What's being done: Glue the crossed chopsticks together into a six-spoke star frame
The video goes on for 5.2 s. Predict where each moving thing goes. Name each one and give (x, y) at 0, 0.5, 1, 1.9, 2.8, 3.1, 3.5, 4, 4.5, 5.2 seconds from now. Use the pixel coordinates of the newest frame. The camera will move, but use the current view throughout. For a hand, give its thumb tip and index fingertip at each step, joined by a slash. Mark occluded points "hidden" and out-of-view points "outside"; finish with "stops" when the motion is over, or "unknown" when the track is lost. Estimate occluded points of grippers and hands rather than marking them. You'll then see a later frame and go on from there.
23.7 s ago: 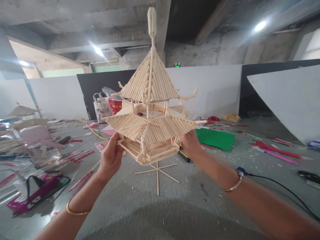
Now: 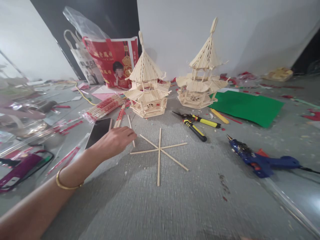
left hand: (132, 137)/(135, 142) (141, 153)/(140, 153) stops

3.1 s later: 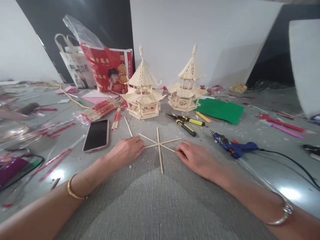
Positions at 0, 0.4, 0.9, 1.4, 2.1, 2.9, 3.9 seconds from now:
left hand: (144, 146)/(140, 150) (144, 147)/(140, 150) (144, 147)/(140, 149) (144, 147)/(140, 150) (144, 147)/(140, 150) (143, 142)/(144, 143) (152, 139)/(151, 142)
right hand: (178, 152)/(179, 155) (178, 152)/(179, 156) (178, 151)/(179, 155) (179, 151)/(179, 155) (178, 152)/(179, 155) (178, 150)/(177, 151) (159, 163)/(156, 159)

